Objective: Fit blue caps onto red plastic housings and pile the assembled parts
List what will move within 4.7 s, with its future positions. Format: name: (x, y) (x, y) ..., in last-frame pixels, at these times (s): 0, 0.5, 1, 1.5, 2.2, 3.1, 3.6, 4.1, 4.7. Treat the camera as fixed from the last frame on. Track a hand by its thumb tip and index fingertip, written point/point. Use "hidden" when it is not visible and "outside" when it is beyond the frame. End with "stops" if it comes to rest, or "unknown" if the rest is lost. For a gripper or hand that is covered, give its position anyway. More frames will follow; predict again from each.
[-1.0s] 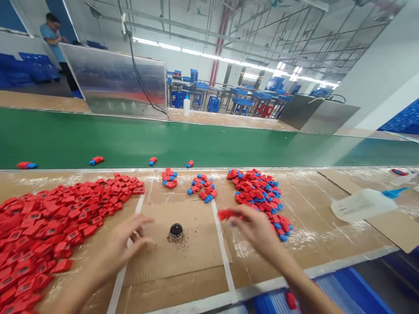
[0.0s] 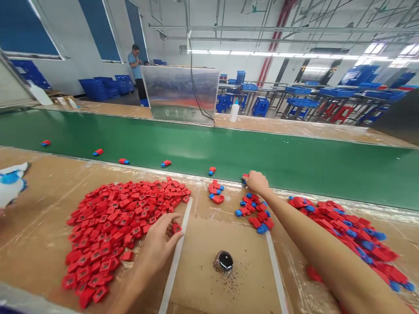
red piece with blue cap: (245, 180) (263, 202) (244, 257) (237, 258) (234, 296) hidden hidden hidden hidden
red plastic housing: (175, 228) (180, 269) (209, 290) (223, 302) (223, 307) hidden hidden hidden hidden
red piece with blue cap: (212, 171) (212, 171) (212, 171) (212, 171) (212, 171) (212, 171) (212, 171) (275, 179) (260, 310)
left hand: (180, 231)/(181, 222) (187, 276)/(189, 260) (216, 303)/(215, 289) outside/(229, 300) outside/(233, 309) (182, 221)/(180, 211) (182, 209)/(178, 200) (189, 201)/(191, 197) (206, 301)/(206, 294)
right hand: (243, 178)/(247, 176) (258, 212)/(254, 206) (247, 272)/(239, 261) (239, 271)/(230, 262) outside/(227, 299) (345, 234)/(336, 226) (265, 174)/(266, 171) (268, 181)/(267, 177) (256, 272)/(242, 256)

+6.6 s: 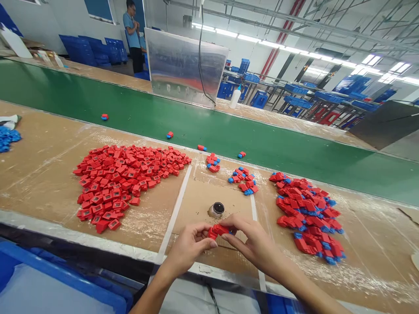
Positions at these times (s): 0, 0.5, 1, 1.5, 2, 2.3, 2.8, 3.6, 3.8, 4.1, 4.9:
red piece with blue cap: (222, 229) (212, 236) (307, 182) hidden hidden hidden hidden hidden hidden hidden hidden
red plastic housing: (213, 233) (208, 238) (282, 189) hidden hidden hidden hidden hidden hidden hidden hidden
red piece with blue cap: (242, 154) (242, 154) (242, 154) (242, 154) (261, 158) (253, 182) (233, 204) (229, 206) (229, 203) (227, 213) (219, 232)
red plastic housing: hidden hidden hidden hidden (179, 197) (188, 208) (195, 220) (210, 230) (211, 230) (212, 229) (211, 233)
left hand: (219, 242)/(222, 235) (213, 246)/(216, 243) (187, 181)/(185, 177) (176, 167)/(175, 166) (182, 197)/(181, 193) (190, 205)/(191, 201) (203, 225)/(204, 215) (215, 239)/(215, 228) (216, 239)/(215, 228) (216, 237)/(215, 229) (215, 241)/(218, 234)
right hand: (224, 235)/(220, 229) (220, 240)/(215, 246) (291, 194)/(286, 190) (267, 155)/(267, 154) (261, 161)/(260, 156) (253, 185)/(247, 178) (235, 209)/(231, 200) (229, 210)/(223, 204) (229, 206)/(224, 200) (228, 218)/(220, 209) (220, 236)/(213, 230)

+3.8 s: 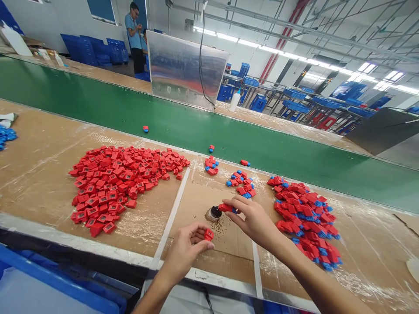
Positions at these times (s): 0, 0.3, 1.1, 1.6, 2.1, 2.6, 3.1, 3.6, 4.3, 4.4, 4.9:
red piece with blue cap: (227, 208) (225, 219) (216, 238) (216, 240) hidden hidden hidden hidden hidden hidden hidden
red piece with blue cap: (245, 163) (245, 163) (245, 163) (245, 163) (245, 163) (272, 156) (280, 157) (239, 211) (225, 210) (225, 210) (224, 216)
red plastic housing: hidden hidden hidden hidden hidden hidden (179, 200) (199, 229) (209, 232) stops
left hand: (213, 245)/(212, 233) (214, 243)/(212, 234) (212, 246)/(216, 239) (212, 251)/(215, 245) (174, 178)/(172, 177) (180, 177)/(179, 178) (184, 202)/(187, 195) (205, 239)/(203, 229) (215, 240)/(214, 232) (215, 241)/(214, 233) (214, 243)/(214, 234)
right hand: (227, 211)/(222, 205) (226, 223)/(218, 214) (217, 241)/(211, 235) (216, 247)/(210, 243) (317, 197)/(312, 193) (266, 164)/(268, 163) (273, 164)/(270, 167) (239, 215)/(233, 201) (225, 215)/(223, 211) (225, 216)/(223, 211) (224, 222)/(221, 215)

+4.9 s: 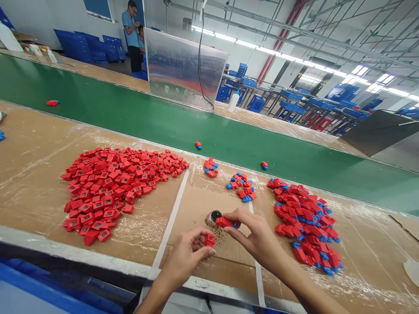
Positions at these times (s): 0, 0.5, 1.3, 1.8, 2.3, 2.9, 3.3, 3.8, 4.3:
red piece with blue cap: (226, 222) (219, 237) (282, 199) hidden hidden hidden hidden hidden hidden
red plastic housing: (210, 239) (209, 240) (280, 197) hidden hidden hidden hidden hidden hidden
red piece with blue cap: (264, 165) (264, 165) (264, 165) (283, 164) (288, 169) (269, 215) (237, 216) (228, 217) (227, 217)
red plastic housing: hidden hidden hidden hidden hidden (179, 201) (191, 220) (200, 227) (208, 233)
left hand: (215, 251)/(215, 240) (214, 250)/(217, 240) (184, 193)/(180, 184) (178, 171)/(173, 172) (177, 169)/(174, 167) (183, 203)/(181, 204) (196, 224)/(198, 216) (204, 231)/(204, 223) (213, 240)/(212, 232)
right hand: (226, 228)/(223, 221) (219, 243)/(217, 236) (289, 199)/(282, 196) (289, 162)/(289, 162) (284, 166)/(287, 167) (274, 220)/(268, 213) (243, 220)/(236, 211) (231, 222)/(227, 215) (230, 222)/(224, 215)

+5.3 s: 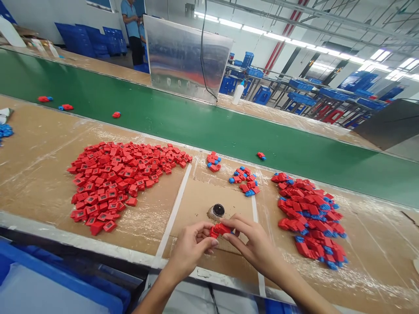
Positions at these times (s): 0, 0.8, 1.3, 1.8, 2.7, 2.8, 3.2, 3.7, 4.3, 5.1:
red piece with blue cap: (261, 156) (261, 156) (261, 156) (291, 134) (233, 212) (231, 212) (230, 212) (228, 213) (230, 206) (221, 234)
red plastic housing: hidden hidden hidden (172, 171) (207, 227) (206, 227) (207, 228) (208, 232) (213, 232) (213, 238)
right hand: (225, 234)/(218, 225) (223, 238)/(216, 232) (330, 181)/(324, 183) (275, 156)/(277, 156) (234, 215)/(228, 209) (233, 215)/(227, 210) (231, 216)/(226, 211) (230, 216)/(224, 212) (232, 210)/(227, 204) (226, 239)/(219, 232)

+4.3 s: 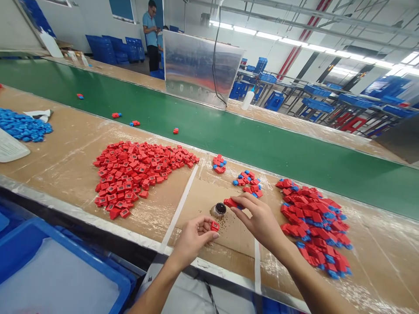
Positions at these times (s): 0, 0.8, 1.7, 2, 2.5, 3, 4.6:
red piece with blue cap: (231, 202) (222, 228) (217, 235) (220, 232) (274, 224) (311, 181) hidden
red plastic housing: (215, 226) (214, 230) (213, 233) (214, 230) (266, 221) (307, 181) hidden
red piece with blue cap: (175, 131) (175, 131) (175, 131) (175, 131) (175, 131) (175, 131) (228, 113)
left hand: (219, 233)/(217, 226) (218, 237)/(219, 232) (214, 238)/(219, 237) (217, 238)/(220, 230) (209, 226)/(209, 217) unknown
right hand: (233, 206)/(229, 202) (226, 231)/(220, 225) (224, 236)/(217, 240) (224, 236)/(218, 233) (281, 227)/(277, 220) (314, 181)/(312, 180) (229, 146)/(229, 147)

